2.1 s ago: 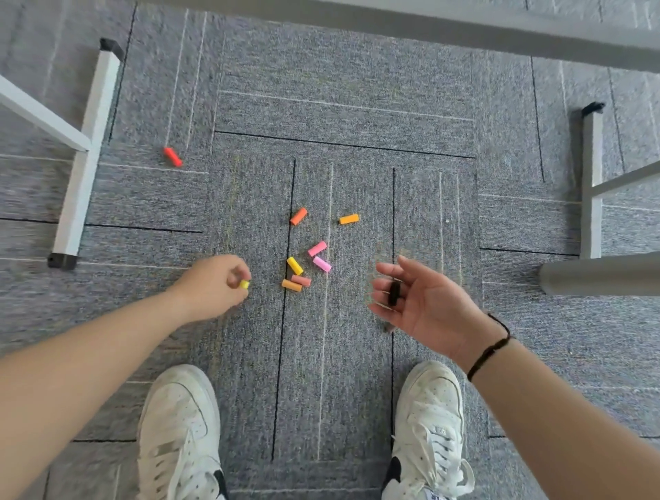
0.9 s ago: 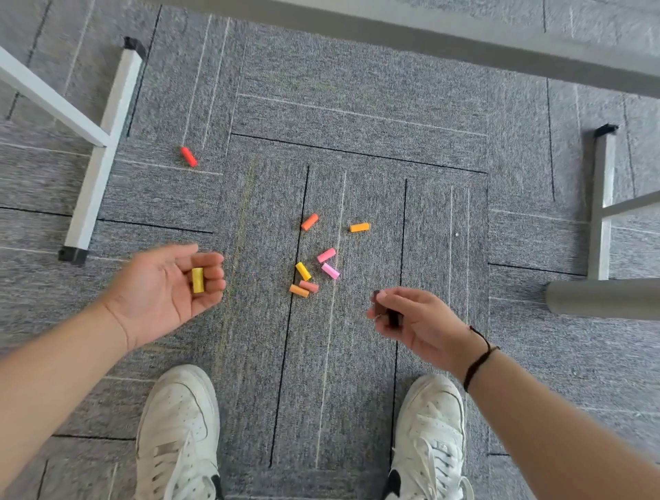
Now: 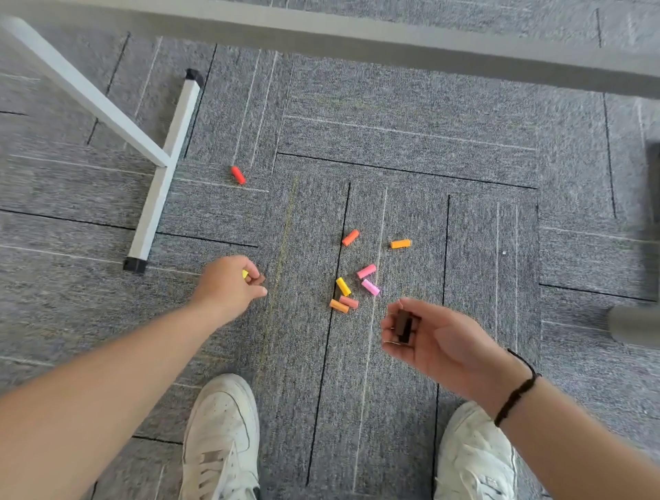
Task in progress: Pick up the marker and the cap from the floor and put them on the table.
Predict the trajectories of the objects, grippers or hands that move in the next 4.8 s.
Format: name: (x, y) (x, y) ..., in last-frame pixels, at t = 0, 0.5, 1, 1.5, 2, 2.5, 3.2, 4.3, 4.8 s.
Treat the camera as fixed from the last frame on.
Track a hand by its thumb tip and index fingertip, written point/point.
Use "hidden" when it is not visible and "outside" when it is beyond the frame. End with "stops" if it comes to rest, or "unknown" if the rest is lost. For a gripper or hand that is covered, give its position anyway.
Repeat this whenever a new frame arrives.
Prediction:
lemon yellow cap: (244, 274) (274, 288) (273, 289) (284, 292) hidden hidden (365, 300) hidden hidden
black cap: (406, 330) (406, 332) (402, 321) (398, 309) (393, 297) (412, 306) (527, 342) hidden hidden
dark brown cap: (400, 323) (401, 323) (396, 314) (391, 305) (386, 296) (405, 305) (511, 334) hidden hidden
brown cap: (257, 280) (268, 284) (284, 289) hidden hidden hidden (385, 308) hidden hidden
light pink cap: (370, 288) (370, 288) (370, 288) (366, 285) (403, 293) (422, 303) (558, 344) hidden hidden
tan orange cap: (339, 306) (339, 306) (339, 306) (339, 306) (340, 305) (358, 305) (405, 305) hidden hidden
left hand: (267, 287)/(259, 275) (287, 284)/(292, 269) (301, 268)/(315, 276) (322, 300)/(311, 301) (345, 303)/(335, 290) (347, 308)/(337, 310) (419, 293)/(461, 287) unknown
right hand: (398, 307)/(385, 313) (398, 305)/(384, 311) (378, 286)/(383, 290) (364, 286)/(370, 292) (402, 263)/(379, 278) (423, 266)/(400, 284) (549, 307)/(516, 313) unknown

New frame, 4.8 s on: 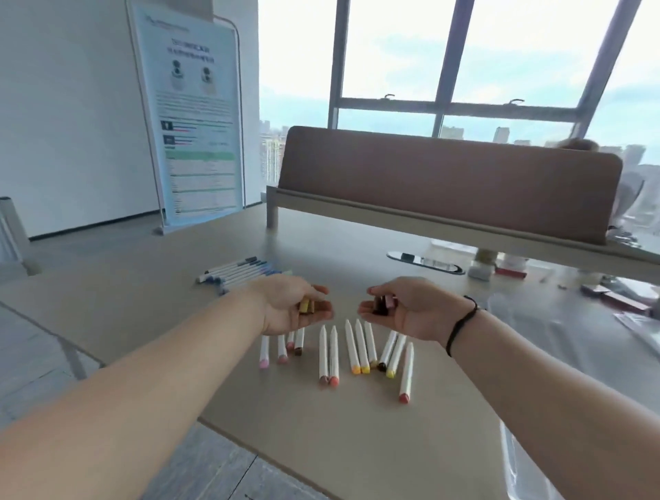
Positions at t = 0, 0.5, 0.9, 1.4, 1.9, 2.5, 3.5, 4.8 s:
lemon yellow cap: (303, 306) (327, 306) (327, 306) (327, 306) hidden hidden hidden hidden
black cap: (383, 305) (339, 304) hidden hidden hidden hidden hidden hidden
dark brown cap: (377, 304) (326, 291) (326, 291) (326, 291) hidden hidden hidden hidden
brown cap: (219, 348) (272, 329) (309, 316) hidden hidden hidden hidden hidden
light pink cap: (390, 302) (335, 313) (335, 313) hidden hidden hidden hidden hidden
left hand: (323, 302)/(328, 296) (327, 274)/(319, 286) (283, 262)/(286, 267) outside outside outside outside outside
right hand: (371, 299)/(369, 297) (347, 268)/(349, 294) (320, 268)/(321, 280) outside/(22, 388) outside outside outside outside

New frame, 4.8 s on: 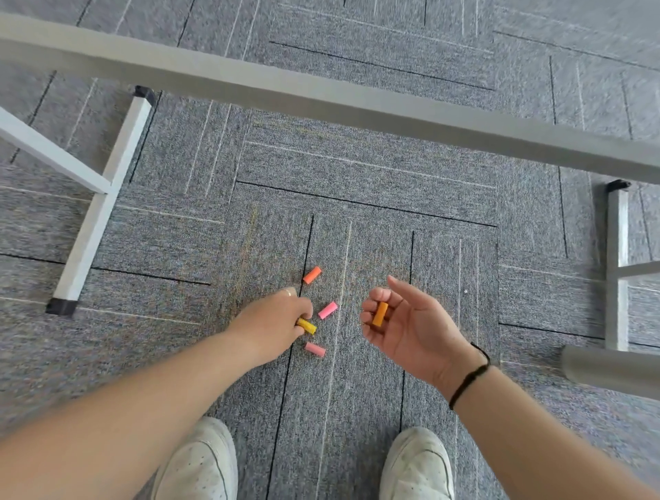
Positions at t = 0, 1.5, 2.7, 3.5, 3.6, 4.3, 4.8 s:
red cap: hidden (252, 323) (277, 337) (251, 332) (260, 339) hidden hidden
golden yellow cap: (306, 326) (247, 333) (267, 344) (239, 343) (245, 350) hidden hidden
orange cap: (379, 314) hidden hidden (366, 327) (393, 334) hidden hidden
red-orange cap: (312, 274) hidden hidden (378, 329) (405, 336) hidden hidden
bright pink cap: (328, 310) (328, 310) (328, 310) (356, 310) (389, 312) hidden hidden
dusty rose cap: (316, 349) (316, 349) (283, 310) (262, 320) (272, 325) hidden hidden
left hand: (306, 322)/(307, 321) (279, 294)/(286, 307) (282, 288)/(320, 303) (256, 292)/(288, 289) (264, 291)/(303, 295) unknown
right hand: (383, 280)/(375, 298) (308, 279)/(318, 278) (341, 293)/(357, 309) (352, 297)/(341, 306) (385, 290)/(361, 298) unknown

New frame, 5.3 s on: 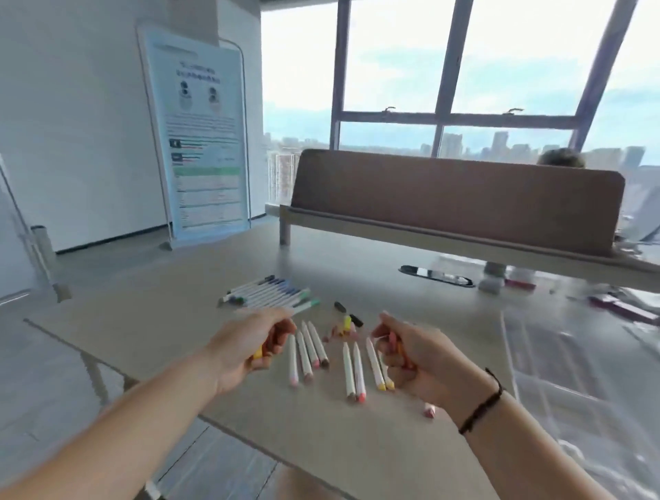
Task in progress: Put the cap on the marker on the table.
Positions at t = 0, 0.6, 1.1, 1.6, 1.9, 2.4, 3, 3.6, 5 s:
black cap: (357, 321) (357, 321) (357, 321) (357, 321) (357, 321) (357, 321) (370, 307) (343, 290) (356, 306)
golden yellow cap: (258, 353) hidden hidden (318, 319) stops
bright pink cap: (393, 341) (377, 331) (367, 325) stops
white marker with black end: (405, 368) (405, 368) (405, 368) (405, 368) (405, 368) (401, 338) (404, 310) (379, 304) (366, 304)
left hand: (294, 315)/(295, 332) (363, 315)/(355, 318) (353, 304)/(356, 308) (338, 318)/(341, 319) (339, 320)/(343, 320) (342, 312)/(347, 309) (367, 307)/(380, 303) (338, 287)/(342, 278) (348, 305)/(353, 295)
right hand: (378, 315)/(377, 336) (369, 311)/(381, 324) (393, 310)/(386, 311) (402, 334)/(405, 345) (398, 348)/(404, 349) (400, 340)/(404, 331) (404, 315)/(399, 309) (384, 317)/(383, 313) (375, 314)/(372, 315)

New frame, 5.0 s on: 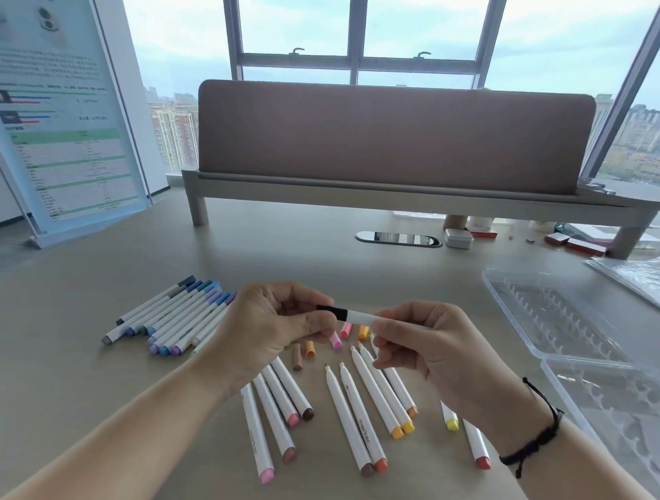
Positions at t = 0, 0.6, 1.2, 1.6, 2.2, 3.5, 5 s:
black cap: (334, 312) (168, 225) (231, 280) (234, 300) hidden hidden (240, 300)
dark brown cap: (302, 306) (302, 306) (302, 306) (302, 306) (302, 306) (302, 306) (384, 325)
white marker with black end: (363, 319) (214, 238) (206, 316) (201, 328) hidden hidden (210, 324)
white marker with dark brown end: (292, 388) (292, 388) (292, 388) (292, 388) (292, 388) (227, 266) (339, 326)
left hand: (330, 321)/(334, 304) (200, 228)/(178, 221) (233, 300)/(230, 289) (220, 307)/(216, 318) (295, 346)/(294, 343) (254, 262)/(256, 263) (342, 339)/(344, 318)
right hand: (377, 330)/(369, 330) (394, 304)/(380, 316) (393, 303)/(386, 314) (394, 302)/(387, 313) (388, 309)/(386, 321) (348, 308)/(353, 318) (385, 333)/(381, 327)

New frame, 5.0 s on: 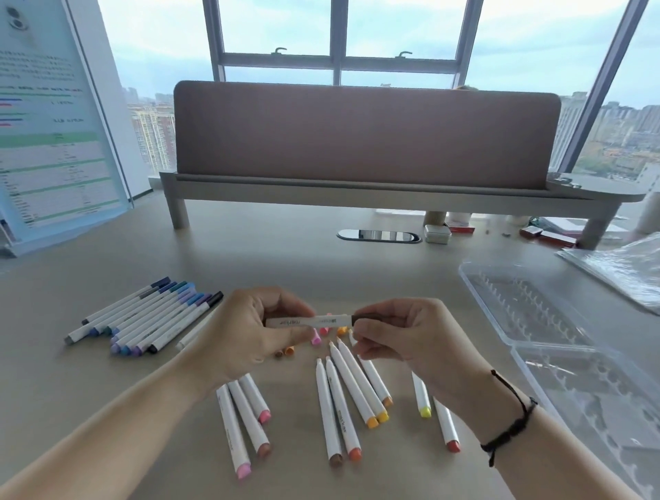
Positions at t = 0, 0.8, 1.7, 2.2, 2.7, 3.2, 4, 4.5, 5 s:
dark brown cap: (358, 320) (318, 301) (201, 291) stops
tan orange cap: (290, 349) (290, 349) (290, 349) (290, 349) (290, 349) (297, 345) (296, 315) (295, 294) (309, 309)
white marker with dark brown end: (311, 322) (283, 309) hidden hidden (160, 318) stops
white marker with tan end: (374, 375) (374, 375) (374, 375) (374, 375) (374, 375) (370, 366) (359, 344) (352, 340) (354, 348)
left hand: (316, 334)/(319, 315) (294, 314)/(291, 311) (212, 297)/(186, 286) (274, 310)/(281, 311) (289, 351)/(297, 332) (285, 344)/(296, 330) (307, 329)/(305, 326) (284, 291)/(292, 283) (298, 303)/(308, 303)
right hand: (359, 327)/(356, 322) (352, 324)/(347, 315) (398, 290)/(394, 300) (363, 354)/(366, 350) (358, 359)/(368, 360) (354, 357)/(373, 360) (355, 341)/(359, 351) (348, 340)/(340, 343) (344, 344)/(341, 354)

